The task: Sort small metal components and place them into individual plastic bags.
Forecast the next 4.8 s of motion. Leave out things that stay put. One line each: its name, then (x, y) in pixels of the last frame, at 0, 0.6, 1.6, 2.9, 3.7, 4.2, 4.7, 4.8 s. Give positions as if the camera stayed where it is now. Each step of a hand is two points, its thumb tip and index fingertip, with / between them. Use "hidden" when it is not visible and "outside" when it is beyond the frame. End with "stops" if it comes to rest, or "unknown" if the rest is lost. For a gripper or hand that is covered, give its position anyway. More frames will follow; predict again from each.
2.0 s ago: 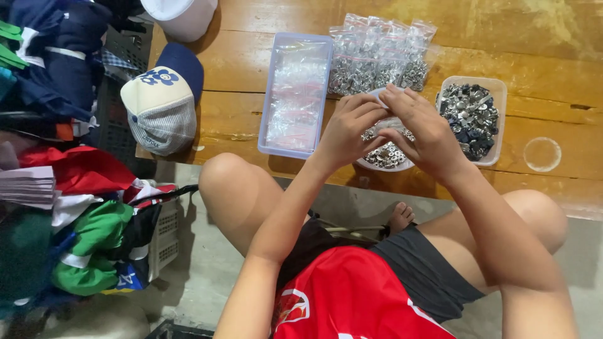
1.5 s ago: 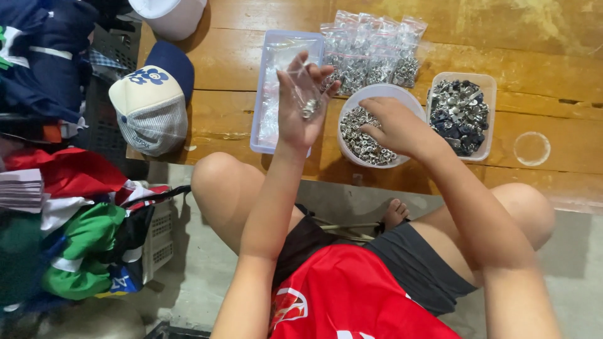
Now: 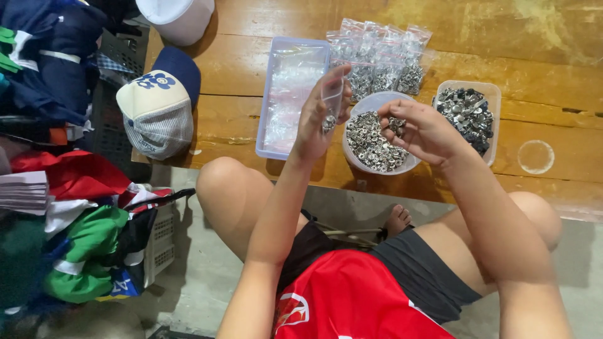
small clear zip bag with metal parts: (330, 108) (373, 122) (371, 114) (336, 98) (332, 101) (370, 114) (379, 126) (380, 121)
left hand: (325, 101)/(349, 69) (390, 132)/(389, 96) (384, 126)/(386, 92) (324, 87)/(349, 64) (309, 86)/(351, 70) (384, 123)/(385, 94) (397, 133)/(399, 105) (396, 129)/(397, 101)
right hand: (391, 111)/(383, 114) (413, 94)/(397, 92) (409, 103)/(404, 71) (369, 158)/(368, 147) (370, 140)/(360, 136) (424, 88)/(424, 86) (383, 112)/(389, 109) (392, 107)/(394, 99)

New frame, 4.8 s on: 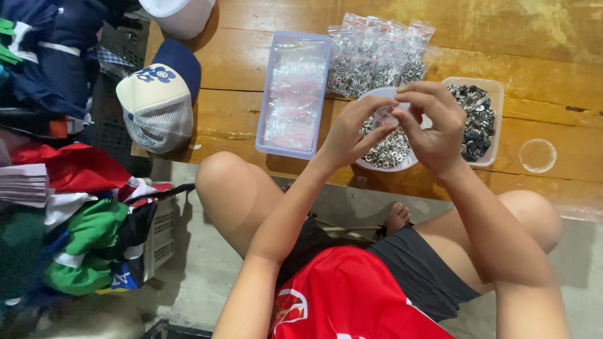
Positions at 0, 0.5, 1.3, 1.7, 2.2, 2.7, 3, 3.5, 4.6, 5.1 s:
small clear zip bag with metal parts: (382, 120) (370, 117) (368, 117) (368, 116) (363, 115) (360, 110) (375, 113) (383, 125) (370, 123) (343, 108)
left hand: (397, 128)/(399, 100) (378, 119)/(380, 98) (376, 115)/(377, 97) (375, 115)/(376, 95) (368, 112)/(371, 90) (362, 109)/(366, 84) (387, 121)/(386, 93) (397, 134)/(401, 106) (367, 116)/(377, 94) (334, 98)/(347, 62)
right hand: (394, 106)/(396, 97) (363, 150)/(368, 157) (361, 159)/(369, 158) (379, 143)/(382, 146) (379, 133)/(376, 127) (375, 139)/(371, 140) (396, 121)/(382, 119) (403, 109)/(396, 105) (390, 126)/(384, 124) (376, 141)/(376, 121)

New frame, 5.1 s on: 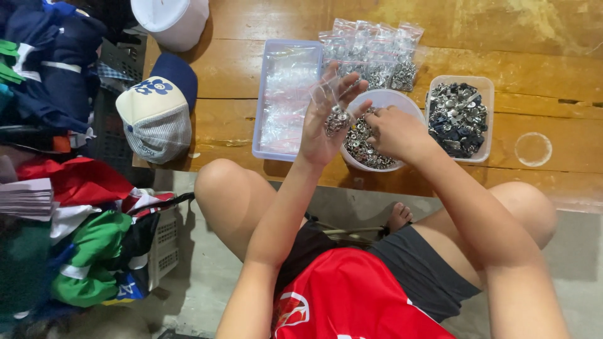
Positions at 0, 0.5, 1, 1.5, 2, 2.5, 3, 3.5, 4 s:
small clear zip bag with metal parts: (333, 108) (337, 102) (351, 115) (359, 119) (364, 107) (369, 111) (365, 116) (373, 121) (376, 125)
left hand: (322, 98)/(334, 64) (358, 115)/(342, 65) (356, 112)/(353, 72) (343, 109)/(373, 85) (359, 112)/(372, 78) (380, 120)/(380, 88) (377, 121)/(374, 93) (387, 128)/(383, 99) (387, 132)/(382, 104)
right hand: (369, 140)/(369, 121) (365, 142)/(367, 135) (363, 131)/(367, 126) (366, 128)/(369, 121) (356, 143)/(357, 121) (359, 141)/(368, 136) (367, 122)/(367, 119) (403, 100)/(399, 89) (388, 110)/(382, 100)

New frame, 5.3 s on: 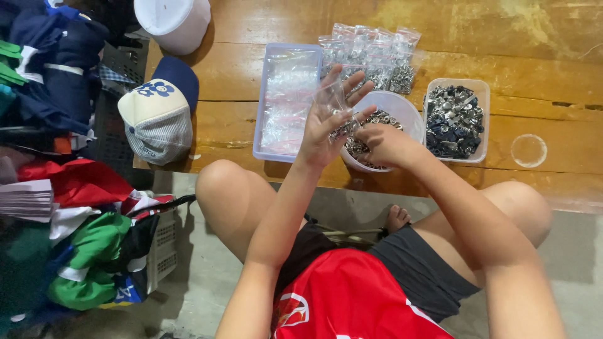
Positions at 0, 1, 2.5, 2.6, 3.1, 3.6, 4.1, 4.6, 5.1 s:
small clear zip bag with metal parts: (337, 113) (338, 112) (375, 126) (374, 126) (373, 125) (371, 117) (368, 108) (359, 96) (355, 114)
left hand: (349, 113)/(341, 68) (320, 96)/(351, 71) (387, 129)/(385, 105) (386, 128)/(384, 105) (387, 129)/(382, 115) (384, 127)/(378, 88) (360, 110)/(361, 73) (372, 118)/(367, 106) (349, 110)/(368, 89)
right hand: (364, 157)/(358, 145) (393, 117)/(381, 106) (393, 111)/(376, 103) (393, 111)/(377, 104) (379, 113)/(362, 100) (401, 102)/(390, 78) (363, 138)/(363, 128) (362, 136)/(371, 120) (373, 155)/(376, 144)

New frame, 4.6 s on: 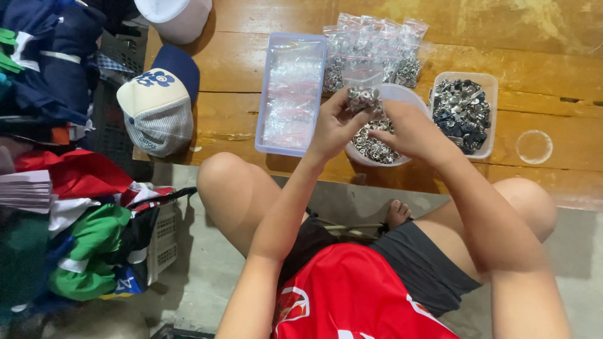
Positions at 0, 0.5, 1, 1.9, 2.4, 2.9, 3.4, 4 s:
small clear zip bag with metal parts: (363, 89) (358, 108) (358, 113) (380, 122) (375, 112) (382, 97) (387, 98) (429, 57)
left hand: (376, 112)/(371, 100) (352, 103)/(372, 82) (338, 100)/(377, 83) (396, 133)/(398, 99) (381, 115)/(378, 76) (382, 112)/(377, 75) (384, 115)/(379, 89) (378, 102)/(377, 82)
right hand: (364, 130)/(374, 114) (375, 150)/(378, 139) (375, 133)/(375, 133) (395, 108)/(394, 98) (404, 102)/(397, 72) (369, 118)/(372, 93) (382, 100)/(382, 97) (429, 55)/(436, 56)

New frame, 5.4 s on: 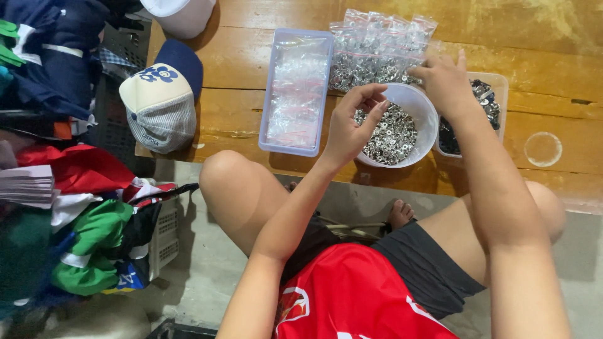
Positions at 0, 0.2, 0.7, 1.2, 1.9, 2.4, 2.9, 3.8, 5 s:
small empty clear zip bag: hidden hidden hidden hidden hidden (296, 67) (357, 101) (388, 108) (396, 110)
left hand: (384, 105)/(387, 88) (377, 98)/(380, 81) (306, 71)/(308, 69) (299, 91)/(298, 72) (301, 70)/(283, 83) (298, 50)/(297, 74) (342, 69)/(350, 85) (402, 117)/(394, 89) (401, 125)/(399, 94)
right hand: (415, 85)/(406, 72) (432, 67)/(433, 51) (457, 94)/(458, 73) (455, 100)/(454, 82) (458, 96)/(456, 78) (451, 76)/(455, 67) (361, 116)/(363, 114) (386, 100)/(389, 101) (419, 91)/(419, 89)

